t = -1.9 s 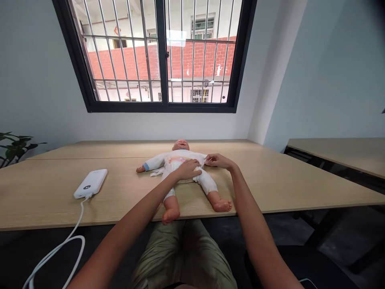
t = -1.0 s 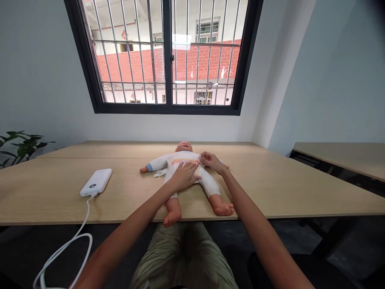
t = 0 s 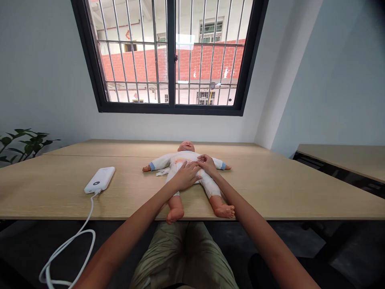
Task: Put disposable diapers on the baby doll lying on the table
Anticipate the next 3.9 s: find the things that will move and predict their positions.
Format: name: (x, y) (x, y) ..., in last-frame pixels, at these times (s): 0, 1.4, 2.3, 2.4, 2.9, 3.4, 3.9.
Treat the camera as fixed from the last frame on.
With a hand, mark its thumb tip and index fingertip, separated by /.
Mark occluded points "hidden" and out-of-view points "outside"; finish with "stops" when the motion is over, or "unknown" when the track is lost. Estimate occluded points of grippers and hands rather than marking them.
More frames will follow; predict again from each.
left hand: (201, 177)/(202, 170) (163, 175)/(161, 168) (179, 161)/(179, 154) (181, 159)/(180, 153) (177, 156)/(176, 152) (180, 160)/(180, 155) (182, 165)/(182, 160)
right hand: (194, 161)/(199, 159) (204, 152)/(204, 155) (173, 163)/(176, 157) (175, 162)/(178, 154) (183, 155)/(184, 152) (179, 158)/(180, 151) (184, 159)/(186, 151)

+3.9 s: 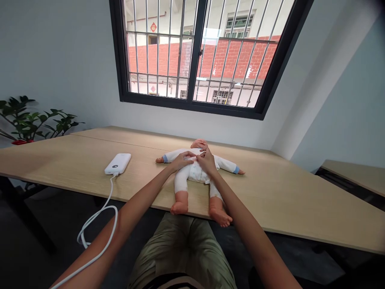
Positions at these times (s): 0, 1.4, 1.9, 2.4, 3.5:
left hand: (195, 162)/(195, 157) (193, 162)/(196, 154) (195, 161)/(196, 158) (194, 162)/(196, 161) (190, 156)/(194, 156)
right hand: (198, 157)/(200, 149) (207, 150)/(210, 150) unknown

